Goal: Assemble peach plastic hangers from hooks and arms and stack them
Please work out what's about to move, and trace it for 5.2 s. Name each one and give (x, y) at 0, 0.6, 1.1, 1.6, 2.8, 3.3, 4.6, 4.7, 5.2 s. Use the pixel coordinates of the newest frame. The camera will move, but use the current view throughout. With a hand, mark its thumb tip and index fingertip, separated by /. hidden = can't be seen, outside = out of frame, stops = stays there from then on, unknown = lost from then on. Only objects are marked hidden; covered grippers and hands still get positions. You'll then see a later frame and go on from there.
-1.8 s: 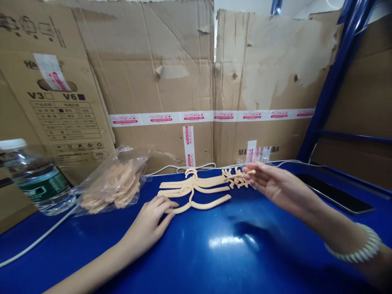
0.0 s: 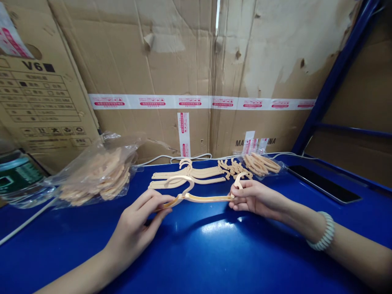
peach plastic hanger body: (185, 196) (184, 192) (185, 194) (183, 185) (190, 202) (191, 191) (190, 179) (189, 179) (188, 191)
small peach hook arm piece: (239, 179) (239, 178) (239, 179) (243, 177) (247, 198) (244, 195) (246, 175) (245, 174) (242, 190)
left hand: (166, 206)/(175, 202) (165, 206)/(174, 201) (167, 208)/(176, 202) (168, 207)/(177, 199) (158, 210)/(166, 214) (159, 204)/(169, 201) (157, 188)/(157, 189) (155, 185)/(152, 186) (155, 206)/(152, 210)
right hand: (230, 192)/(236, 193) (231, 188)/(237, 191) (229, 191)/(237, 193) (229, 188)/(237, 189) (248, 199)/(251, 197) (248, 194)/(250, 193) (246, 175)/(248, 177) (247, 172)/(250, 175) (246, 188)/(250, 188)

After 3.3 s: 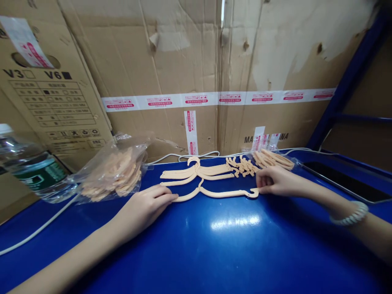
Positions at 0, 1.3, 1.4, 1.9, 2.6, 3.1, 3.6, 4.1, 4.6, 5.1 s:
peach plastic hanger body: (200, 189) (198, 176) (198, 177) (198, 188) (195, 191) stops
peach plastic hanger body: (198, 175) (198, 175) (198, 175) (198, 175) (198, 175) (198, 175) (196, 168) (194, 166) (197, 175) (196, 170)
small peach hook arm piece: (255, 193) (258, 172) (257, 170) (256, 188) (251, 194) stops
left hand: (170, 200)/(178, 198) (167, 185)/(167, 186) (165, 182)/(162, 184) (165, 202)/(163, 206) (167, 192)/(168, 189) (175, 197)/(178, 195) (164, 190)/(171, 191) (165, 190)/(169, 184) (165, 193)/(173, 187) (168, 193)/(173, 189)
right hand: (258, 191)/(261, 191) (256, 172)/(259, 175) (257, 169)/(260, 172) (257, 185)/(261, 186) (250, 183)/(247, 181) (237, 189)/(230, 184) (242, 189)/(230, 178) (252, 167)/(243, 166) (240, 176)/(231, 176) (241, 172)/(237, 174)

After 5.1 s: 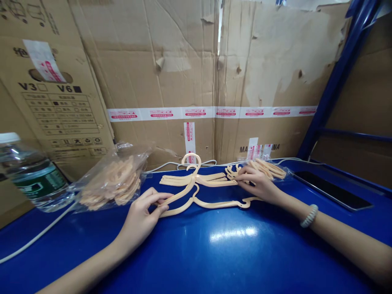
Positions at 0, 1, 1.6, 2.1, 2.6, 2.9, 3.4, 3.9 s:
peach plastic hanger body: (195, 179) (195, 181) (199, 187) (199, 190) (201, 196) (200, 194) (201, 193) (201, 180)
small peach hook arm piece: (240, 173) (248, 174) (246, 175) (248, 175) (251, 176) (251, 178) (250, 179) (257, 168)
right hand: (237, 181)/(233, 183) (241, 181)/(240, 180) (241, 184)/(242, 188) (243, 184)/(245, 186) (239, 188)/(244, 190) (241, 187)/(248, 189) (241, 190)/(249, 191) (245, 179)/(248, 179)

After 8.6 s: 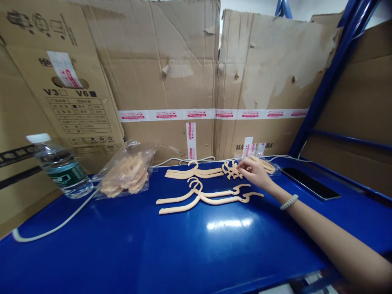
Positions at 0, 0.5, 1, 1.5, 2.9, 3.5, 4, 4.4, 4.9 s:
peach plastic hanger body: (195, 174) (195, 174) (195, 174) (195, 174) (195, 172) (192, 159) (192, 177) (192, 181) (193, 185)
small peach hook arm piece: hidden hidden hidden hidden hidden (239, 163) (236, 167) (233, 165) (234, 173)
right hand: (240, 168)/(238, 170) (234, 177)/(232, 178) (238, 201)/(237, 198) (226, 199)/(229, 198) (239, 172)/(232, 172) (240, 163)/(237, 165) (238, 164)/(233, 166) (228, 177)/(229, 176) (229, 181)/(233, 181)

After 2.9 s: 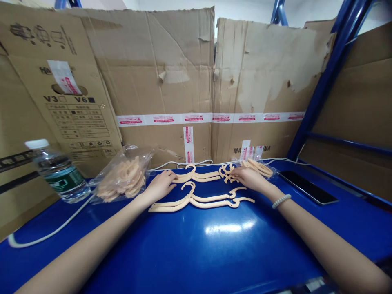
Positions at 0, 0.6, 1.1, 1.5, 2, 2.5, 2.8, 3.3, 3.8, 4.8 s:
peach plastic hanger body: (192, 176) (187, 164) (187, 183) (187, 186) (189, 190) (189, 192) (189, 191) (187, 183) (178, 175) (187, 201)
small peach hook arm piece: hidden (236, 167) (231, 172) (228, 169) (228, 177) (227, 178) (229, 176) (232, 174) (236, 179) (235, 219)
left hand: (177, 183)/(177, 180) (175, 176)/(175, 175) (173, 198)/(178, 197) (172, 199)/(177, 198) (172, 199)/(177, 199) (172, 199)/(178, 200) (172, 201)/(178, 201) (173, 200)/(178, 199) (166, 193)/(168, 191) (169, 213)/(168, 220)
right hand: (236, 176)/(229, 176) (236, 167)/(234, 169) (234, 169)/(229, 170) (224, 182)/(225, 180) (225, 186)/(228, 186) (222, 188)/(228, 189) (222, 186)/(228, 189) (222, 184)/(228, 185) (247, 166)/(246, 174) (223, 220)/(225, 212)

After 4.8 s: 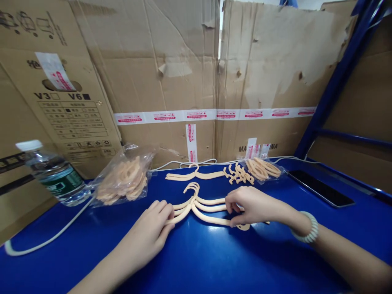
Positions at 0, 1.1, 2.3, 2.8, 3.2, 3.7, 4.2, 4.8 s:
small peach hook arm piece: (245, 225) hidden (247, 202) stops
left hand: (172, 218)/(172, 226) (173, 219)/(181, 206) (177, 213)/(185, 201) (172, 205)/(179, 196) (172, 203)/(179, 195) (168, 200)/(176, 193) (171, 202)/(179, 194) (182, 183)/(182, 177)
right hand: (231, 226)/(233, 216) (227, 215)/(221, 196) (229, 188)/(226, 184) (238, 176)/(233, 177) (235, 180)/(229, 184) stops

